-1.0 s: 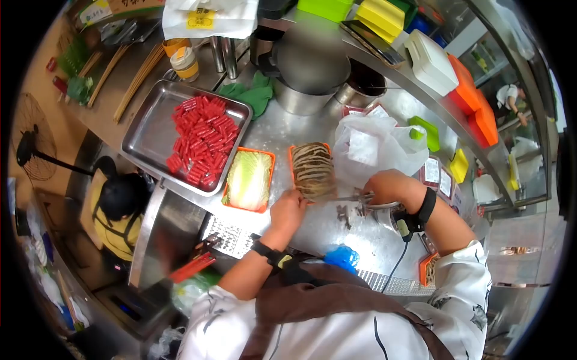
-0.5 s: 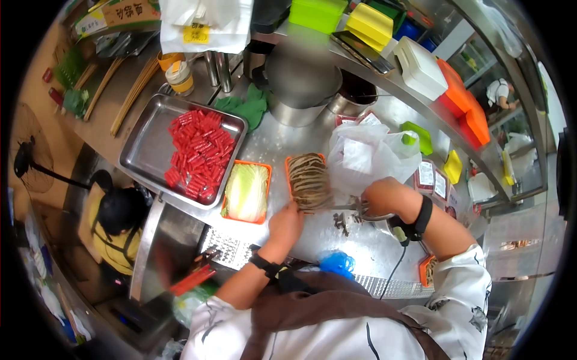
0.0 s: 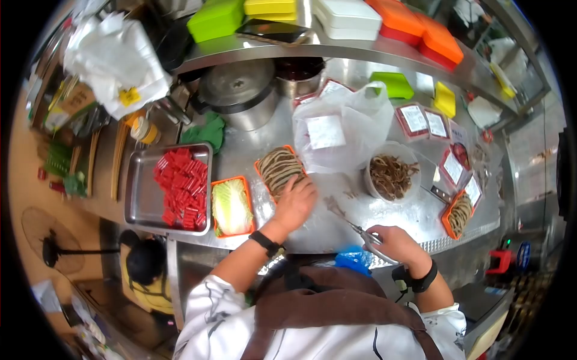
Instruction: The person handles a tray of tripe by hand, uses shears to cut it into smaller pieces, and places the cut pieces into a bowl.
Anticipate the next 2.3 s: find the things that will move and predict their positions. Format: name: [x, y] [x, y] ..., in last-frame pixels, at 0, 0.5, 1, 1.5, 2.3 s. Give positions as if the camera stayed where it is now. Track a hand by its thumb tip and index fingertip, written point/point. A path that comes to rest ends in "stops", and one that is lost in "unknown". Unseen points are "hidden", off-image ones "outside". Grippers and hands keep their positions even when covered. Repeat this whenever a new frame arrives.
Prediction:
metal kitchen shears: [363, 234] [368, 239] [327, 202] [330, 199] [347, 227]
left hand: [312, 198]/[315, 193] [313, 197]/[316, 191] [265, 193]/[254, 175] [265, 187]/[260, 181] [273, 199]/[273, 197]
right hand: [365, 245]/[368, 233] [362, 246]/[367, 234] [316, 197]/[320, 193] [323, 202]/[329, 199] [342, 239]/[350, 226]

